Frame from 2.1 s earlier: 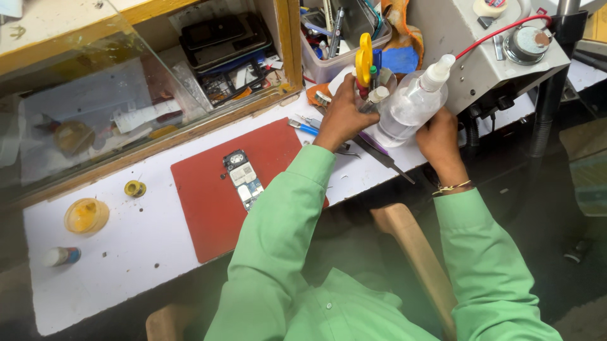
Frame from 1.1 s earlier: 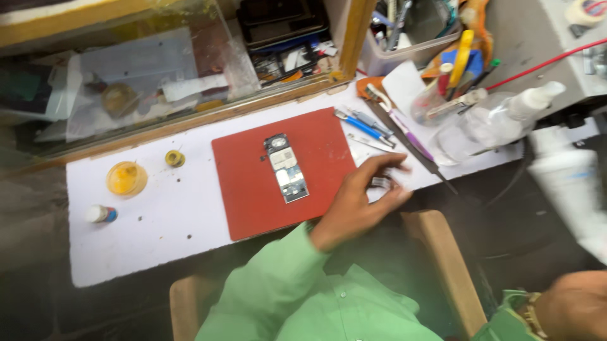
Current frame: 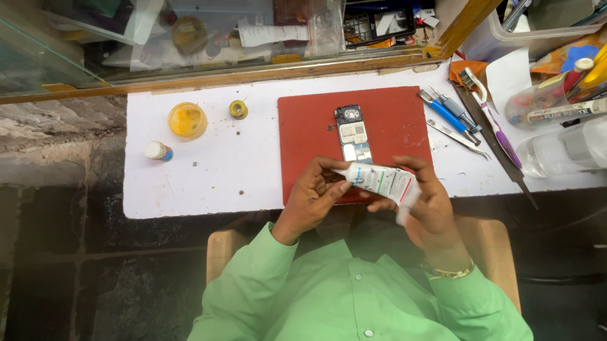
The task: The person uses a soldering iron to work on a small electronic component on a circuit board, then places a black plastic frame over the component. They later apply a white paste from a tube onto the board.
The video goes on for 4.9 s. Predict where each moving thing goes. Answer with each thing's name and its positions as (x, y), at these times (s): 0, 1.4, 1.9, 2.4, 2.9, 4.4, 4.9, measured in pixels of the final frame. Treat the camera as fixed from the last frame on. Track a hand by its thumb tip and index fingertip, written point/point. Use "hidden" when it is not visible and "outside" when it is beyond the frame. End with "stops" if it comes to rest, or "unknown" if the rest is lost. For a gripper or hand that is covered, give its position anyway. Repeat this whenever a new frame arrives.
white glue tube: (381, 182) (424, 154) (388, 167) (416, 149) (411, 147) (365, 114) (390, 121)
small white tube cap: (339, 171) (382, 152) (346, 173) (296, 157) (245, 142) stops
right hand: (415, 200)/(397, 162) (426, 164)/(428, 141) (392, 175)/(391, 155) (415, 159)/(419, 138) (410, 154)/(418, 135) (371, 120)/(371, 102) (389, 127)/(396, 107)

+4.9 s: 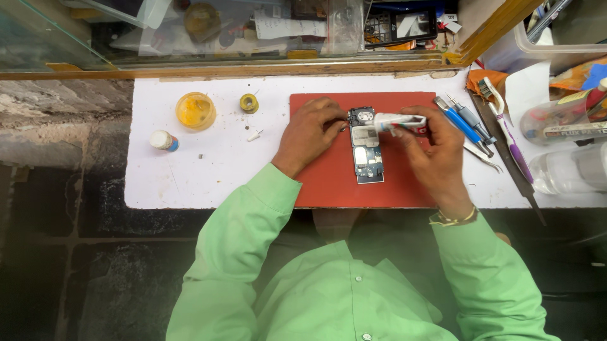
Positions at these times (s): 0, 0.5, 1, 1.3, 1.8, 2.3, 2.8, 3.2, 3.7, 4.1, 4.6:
white glue tube: (398, 122) (384, 119) (401, 127) (353, 150) (393, 131) (389, 112) (385, 112) (404, 104) (293, 167) (249, 186) (293, 183)
left hand: (345, 125)/(343, 118) (345, 124)/(344, 117) (345, 116)/(346, 111) (349, 158)/(350, 131) (338, 190)/(330, 161) (360, 197)/(362, 171) (361, 197)/(366, 173) (364, 195)/(367, 172) (274, 168)/(285, 148) (230, 177)/(234, 152) (286, 159)/(286, 142)
right hand: (397, 129)/(406, 109) (387, 129)/(390, 110) (402, 131)/(407, 115) (363, 157)/(362, 143) (384, 146)/(395, 125) (389, 119)/(395, 101) (384, 120)/(388, 101) (401, 110)/(410, 91) (312, 174)/(307, 154) (269, 158)/(255, 139) (314, 142)/(309, 131)

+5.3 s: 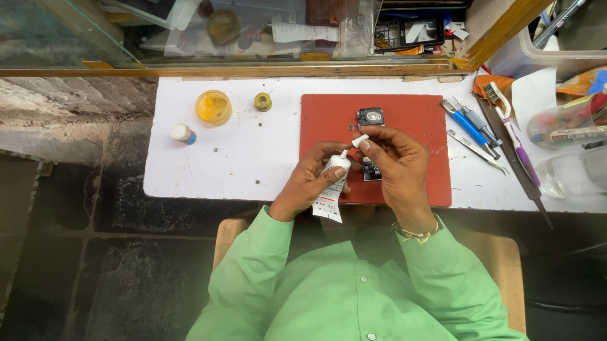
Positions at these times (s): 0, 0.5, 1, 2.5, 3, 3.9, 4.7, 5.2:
small white tube cap: (359, 140) (362, 141) (363, 141) (363, 141) (361, 136) (358, 141) (374, 147) (372, 148)
left hand: (343, 170)/(346, 149) (345, 172)/(349, 151) (345, 172)/(349, 151) (346, 173)/(352, 151) (348, 174)/(353, 151) (342, 168)/(348, 146) (354, 175)/(358, 153) (352, 175)/(353, 148)
right hand: (365, 144)/(365, 131) (367, 144)/(368, 130) (368, 143)/(368, 130) (369, 143)/(367, 129) (363, 139)/(365, 126) (361, 144)/(359, 133) (378, 152)/(377, 136) (375, 152)/(375, 137)

